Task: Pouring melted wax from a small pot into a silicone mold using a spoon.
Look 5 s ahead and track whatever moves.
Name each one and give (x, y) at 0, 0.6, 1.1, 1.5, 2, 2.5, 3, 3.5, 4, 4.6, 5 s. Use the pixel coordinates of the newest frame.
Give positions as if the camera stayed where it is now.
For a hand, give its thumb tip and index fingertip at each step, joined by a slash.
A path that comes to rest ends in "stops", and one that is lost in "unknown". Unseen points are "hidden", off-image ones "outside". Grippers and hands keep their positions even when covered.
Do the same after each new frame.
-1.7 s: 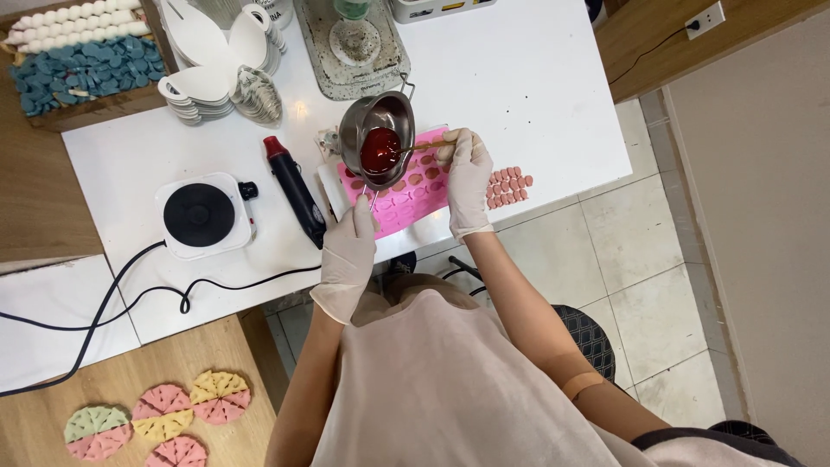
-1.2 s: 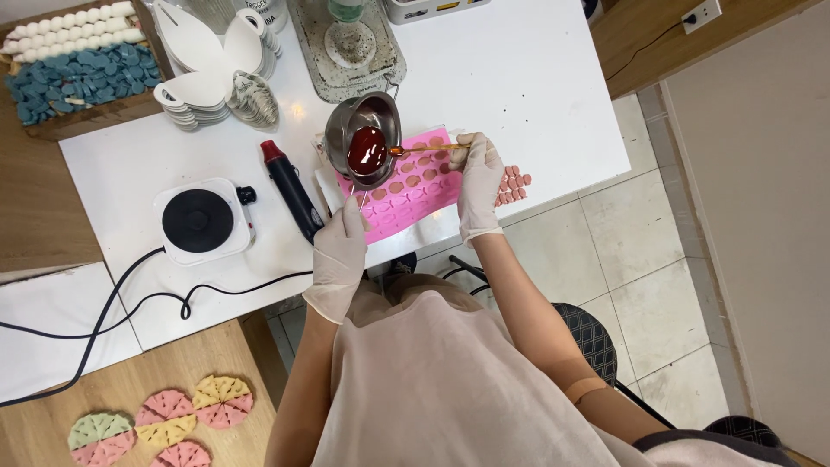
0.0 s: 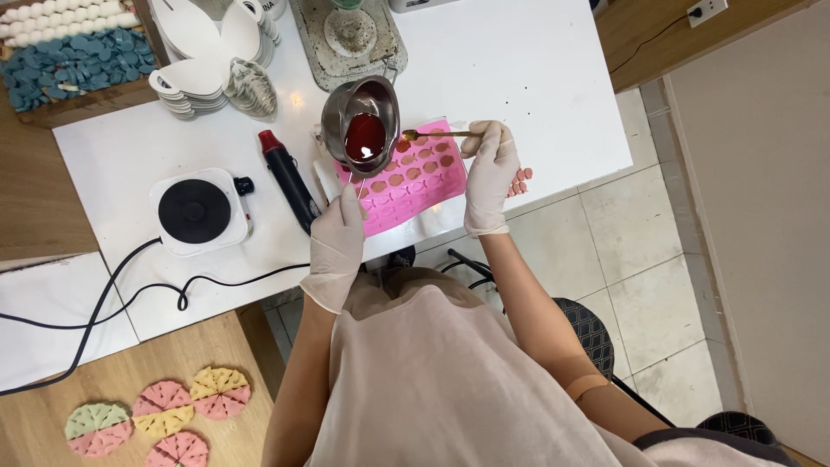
small steel melting pot: (361, 125) (392, 123) (383, 118) (371, 117) (369, 116) (387, 115) (407, 114) (393, 112) (390, 111) (395, 114) (416, 116)
long gold spoon: (440, 134) (435, 132) (443, 129) (452, 132) (452, 131) (441, 122) (445, 131) (465, 130) (471, 130) (460, 127) (455, 134)
left hand: (350, 191)/(360, 211) (377, 191)/(380, 201) (367, 183)/(377, 207) (357, 181)/(369, 206) (354, 180)/(366, 202) (368, 180)/(380, 207) (387, 177)/(394, 198) (373, 174)/(381, 200) (372, 175)/(381, 200) (376, 176)/(384, 202) (394, 180)/(399, 202)
right hand: (490, 128)/(471, 132) (481, 120)/(461, 126) (496, 119)/(478, 125) (503, 124)/(485, 128) (489, 130)/(474, 131) (492, 115)/(472, 119) (495, 118)/(476, 125) (519, 121)/(500, 129) (515, 126)/(496, 129) (516, 120)/(494, 125) (506, 125)/(484, 130)

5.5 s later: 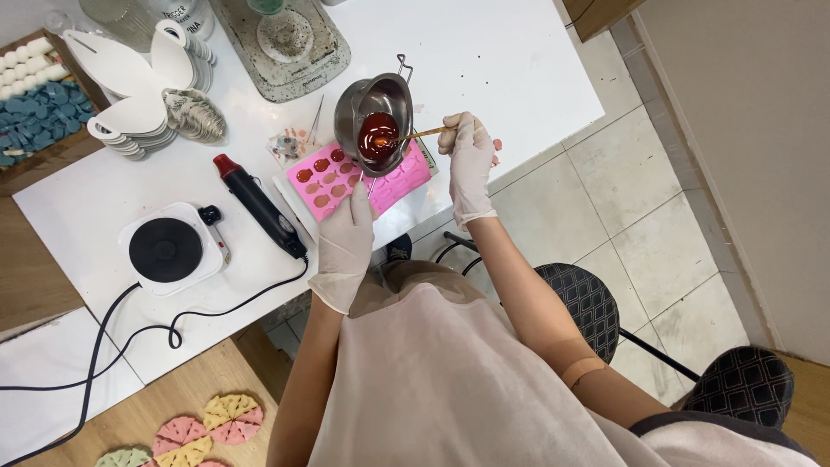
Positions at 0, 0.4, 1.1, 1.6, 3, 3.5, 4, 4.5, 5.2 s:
small steel melting pot: (375, 123) (363, 123) (343, 125) (344, 125) (352, 122) (359, 127) (350, 129) (332, 131) (332, 133)
long gold spoon: (418, 135) (431, 136) (435, 141) (429, 140) (415, 126) (408, 134) (410, 138) (423, 145) (418, 148)
left hand: (362, 190)/(372, 214) (349, 191)/(363, 214) (334, 191)/(351, 218) (334, 191)/(351, 217) (340, 192)/(355, 217) (349, 197)/(358, 217) (340, 198)/(353, 217) (323, 199)/(339, 219) (325, 201)/(342, 224)
right hand: (467, 115)/(448, 124) (485, 118)/(465, 128) (485, 125)/(466, 133) (465, 129)/(450, 137) (470, 106)/(449, 116) (453, 115)/(433, 123) (465, 117)/(445, 128) (475, 126)/(455, 136) (451, 137)/(438, 147)

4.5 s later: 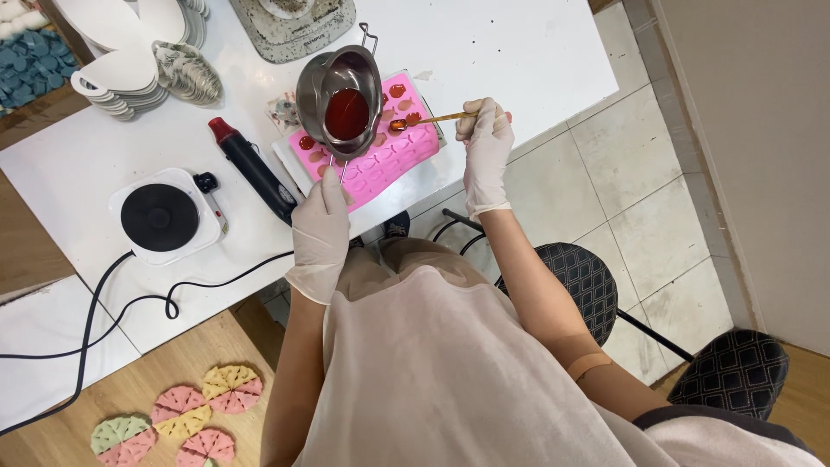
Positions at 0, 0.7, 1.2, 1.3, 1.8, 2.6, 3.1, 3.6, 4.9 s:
small steel melting pot: (340, 100) (340, 102) (341, 103) (343, 102) (348, 108) (323, 112) (322, 111) (324, 111) (211, 223)
long gold spoon: (433, 119) (430, 122) (410, 108) (406, 108) (396, 118) (416, 128) (407, 133) (417, 120) (255, 203)
small whitish scrap: (423, 75) (423, 75) (423, 75) (423, 75) (423, 75) (423, 75) (423, 75) (423, 75) (421, 98)
left hand: (330, 173)/(344, 195) (331, 175)/(348, 200) (333, 177)/(346, 198) (334, 177)/(347, 199) (339, 183)/(349, 203) (317, 186)/(334, 208) (317, 186)/(333, 206) (319, 187)/(335, 207) (260, 290)/(313, 287)
right hand: (488, 101)/(466, 111) (466, 111)/(451, 121) (472, 88)/(450, 97) (460, 89)/(441, 97) (451, 93)/(430, 105) (471, 106)/(449, 118) (445, 123)/(433, 132) (470, 101)/(450, 111) (423, 108)/(423, 92)

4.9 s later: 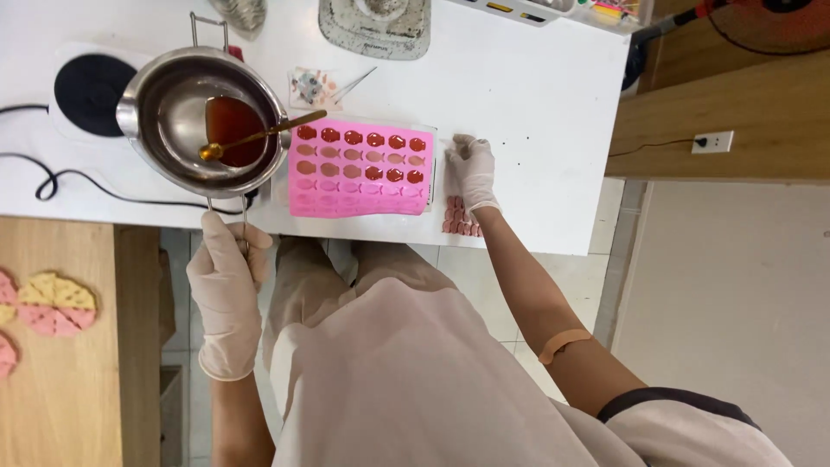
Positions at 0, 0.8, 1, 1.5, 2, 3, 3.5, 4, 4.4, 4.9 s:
small steel melting pot: (205, 122) (175, 153) (168, 163) (167, 175) (163, 177) (239, 167) (258, 158) (246, 151) (242, 146) (241, 144)
long gold spoon: (263, 134) (235, 158) (228, 167) (227, 177) (223, 180) (268, 181) (287, 173) (280, 165) (274, 163) (282, 159)
small whitish scrap: (451, 144) hidden hidden hidden (372, 189) hidden hidden hidden hidden hidden
left hand: (208, 219)/(262, 248) (186, 247)/(246, 270) (181, 257)/(241, 279) (181, 268)/(243, 286) (177, 270)/(238, 289) (244, 257)/(291, 278) (255, 247)/(298, 275) (243, 239)/(289, 269) (238, 236)/(287, 266) (236, 233)/(286, 263)
right hand: (448, 153)/(456, 141) (390, 173)/(385, 160) (383, 176)/(376, 165) (384, 178)/(376, 168) (392, 187)/(384, 177) (307, 181)/(300, 169) (329, 174)/(326, 164) (344, 170)/(340, 158) (326, 194)/(293, 174) (367, 200)/(335, 182)

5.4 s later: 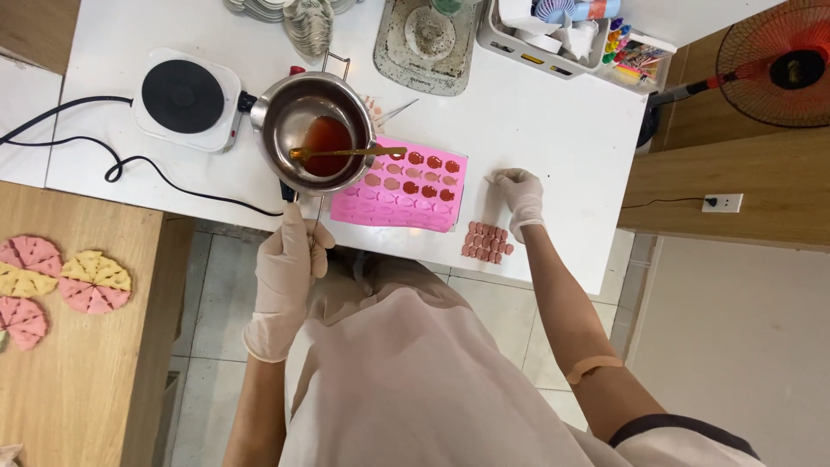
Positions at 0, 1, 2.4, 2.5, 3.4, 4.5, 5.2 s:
small steel melting pot: (314, 132) (366, 100) (418, 127) (423, 133) (432, 147) (410, 130) (420, 136)
long gold spoon: (348, 153) (423, 121) (459, 160) (462, 168) (462, 192) (463, 198) (456, 181)
small whitish scrap: (490, 178) hidden (517, 173) stops
left hand: (289, 210)/(326, 247) (327, 169)/(352, 216) (360, 177)/(353, 217) (365, 181)/(358, 216) (378, 188)/(369, 215) (358, 171)/(351, 204) (367, 176)/(357, 210)
right hand: (500, 176)/(500, 174) (460, 137)/(447, 129) (503, 175)/(485, 169) (504, 181)/(486, 174) (512, 211)/(493, 204) (492, 219)/(481, 215) (507, 203)/(489, 196)

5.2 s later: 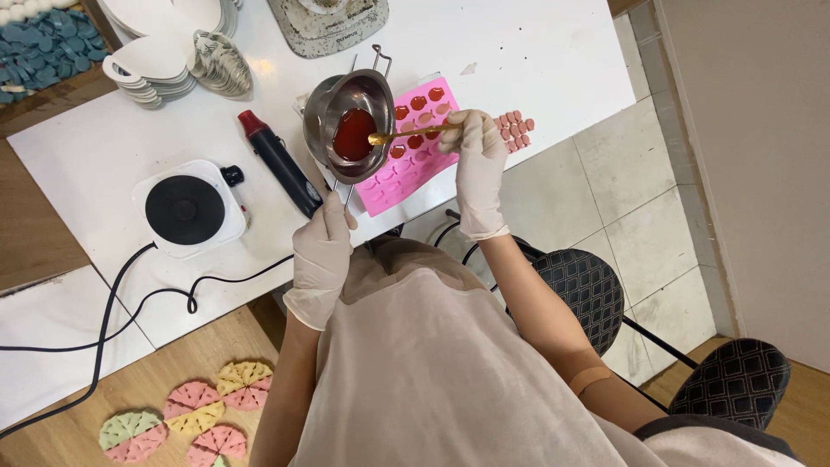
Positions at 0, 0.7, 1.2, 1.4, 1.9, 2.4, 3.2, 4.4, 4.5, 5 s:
small steel melting pot: (349, 125) (364, 123) (352, 124) (342, 125) (334, 128) (341, 125) (361, 131) (322, 142) (323, 143) (329, 141)
long gold spoon: (414, 132) (408, 135) (425, 139) (435, 144) (434, 145) (438, 139) (403, 139) (416, 155) (413, 159) (414, 139)
left hand: (334, 198)/(350, 227) (345, 197)/(360, 226) (336, 200)/(351, 218) (328, 199)/(345, 225) (322, 202)/(340, 226) (326, 199)/(343, 226) (343, 207)/(352, 225) (311, 216)/(330, 241) (312, 216)/(330, 241) (316, 216)/(336, 239)
right hand: (474, 116)/(453, 121) (463, 115)/(445, 121) (481, 122)/(460, 129) (492, 130)/(471, 136) (479, 139)/(465, 143) (493, 127)/(472, 132) (456, 118)/(437, 127) (459, 149)/(445, 154) (455, 153)/(442, 156) (472, 120)/(450, 128)

